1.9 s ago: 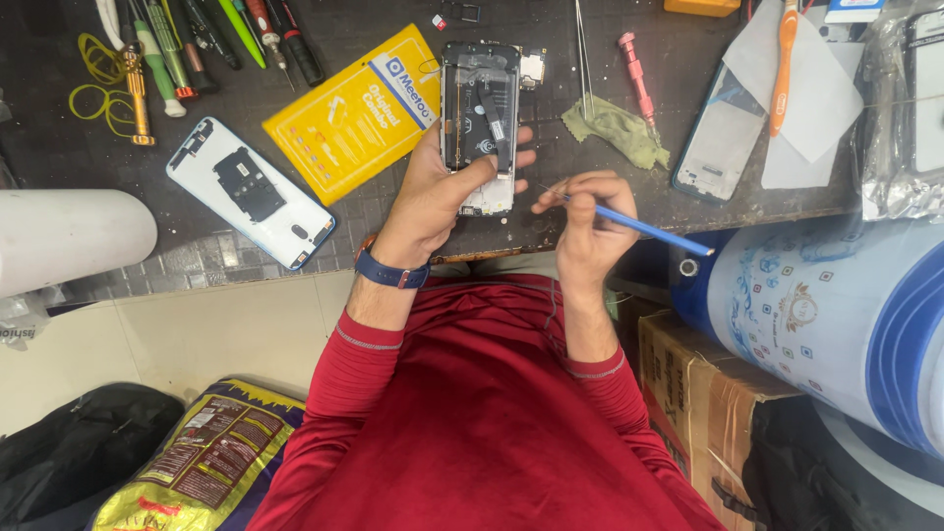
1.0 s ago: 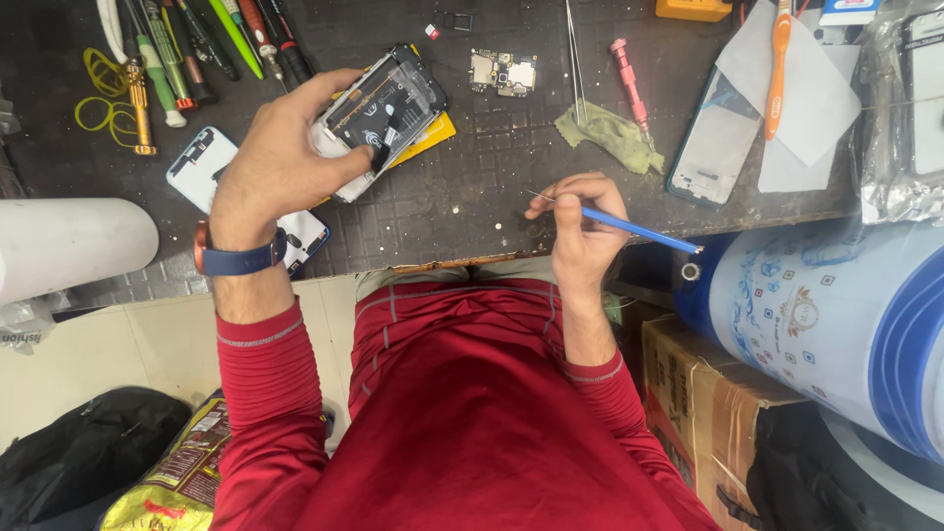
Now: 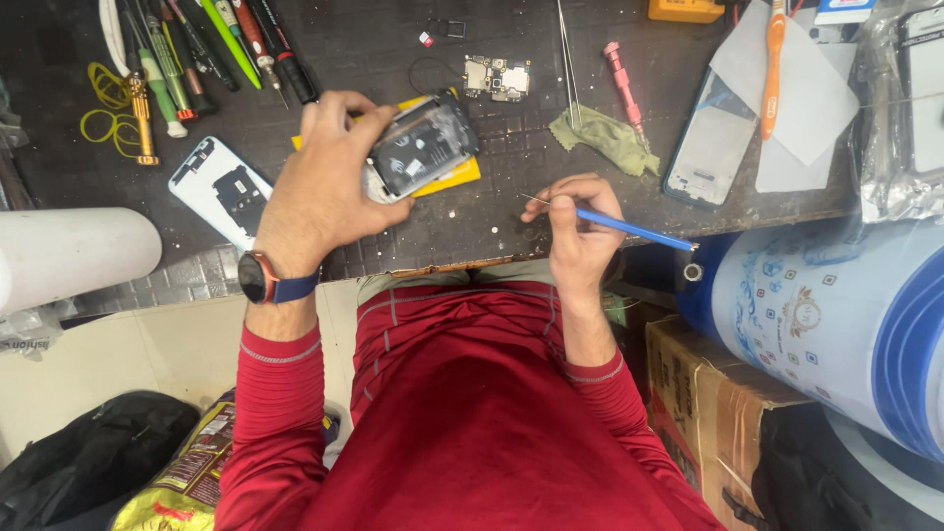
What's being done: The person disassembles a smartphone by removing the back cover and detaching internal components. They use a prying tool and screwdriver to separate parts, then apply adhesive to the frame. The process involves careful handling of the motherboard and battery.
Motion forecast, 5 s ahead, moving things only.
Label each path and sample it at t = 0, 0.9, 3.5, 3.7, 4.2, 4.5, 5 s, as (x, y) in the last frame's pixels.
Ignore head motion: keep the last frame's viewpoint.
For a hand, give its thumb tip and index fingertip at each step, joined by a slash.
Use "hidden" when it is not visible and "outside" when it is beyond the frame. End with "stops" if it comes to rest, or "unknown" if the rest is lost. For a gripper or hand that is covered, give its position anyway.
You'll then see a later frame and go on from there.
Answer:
opened smartphone frame with battery: (415, 149) (479, 164) stops
yellow Meetoo box: (395, 152) (462, 166) (456, 178) stops
blue-handled prying blade: (619, 226) (624, 218) (601, 49) stops
white adhesive tube: hidden hidden hidden hidden (726, 157) (649, 207) (623, 214)
left hand: (398, 205)/(388, 115) (467, 229)/(460, 129) (438, 250)/(416, 240) (436, 249)/(411, 236) (455, 230)/(421, 170) (453, 225)/(413, 155) (446, 218)/(417, 144)

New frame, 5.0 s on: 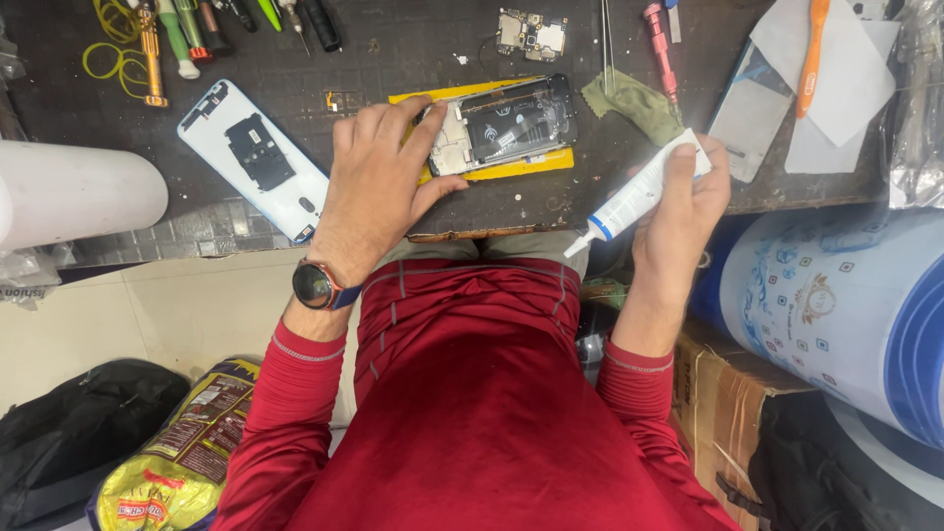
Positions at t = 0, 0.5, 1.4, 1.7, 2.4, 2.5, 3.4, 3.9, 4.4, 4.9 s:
opened smartphone frame with battery: (497, 127) (505, 115) (499, 123) (500, 124) (503, 129) (509, 130) (511, 110) (520, 125) stops
yellow Meetoo box: (482, 136) (482, 136) (482, 136) (482, 136) (482, 136) (482, 136) (492, 160) (522, 124) stops
white adhesive tube: (642, 192) (627, 182) (657, 150) (701, 128) (719, 84) stops
metal tweezers: (606, 44) (606, 44) (606, 44) (606, 44) (603, 15) (594, 19) (599, 94) (602, 136) (635, 151) (598, 121)
left hand: (463, 185)/(438, 104) (461, 162)/(437, 105) (470, 193)/(439, 109) (474, 194)/(465, 110) (466, 179)/(475, 105) (463, 184)/(482, 119) (456, 145)/(469, 113) (462, 156)/(474, 130) (483, 155)/(478, 125) (491, 158)/(497, 116)
right hand: (689, 145)/(678, 139) (668, 136)/(660, 135) (678, 105)/(711, 94) (728, 95)/(770, 77) (598, 54)/(620, 43) (603, 51)/(619, 46) (522, 190)/(563, 153) (613, 160)/(621, 140) (609, 156)/(578, 146) (564, 136)/(572, 133)

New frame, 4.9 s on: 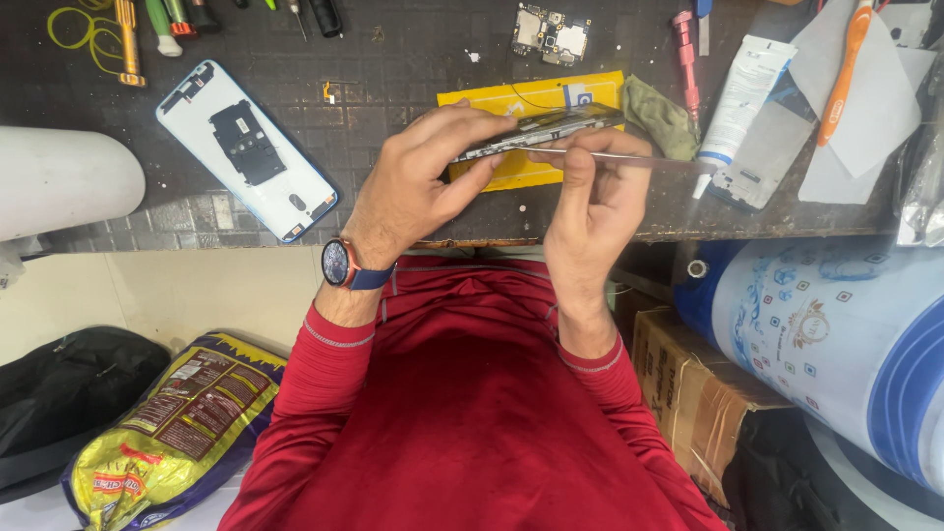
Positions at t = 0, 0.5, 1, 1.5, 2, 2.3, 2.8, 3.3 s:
right hand: (575, 150)/(583, 145) (575, 141)/(587, 133) (558, 141)/(567, 134) (561, 140)/(571, 134) (565, 145)/(577, 138) (555, 141)/(568, 133) (551, 143)/(565, 134) (541, 148)/(554, 140)

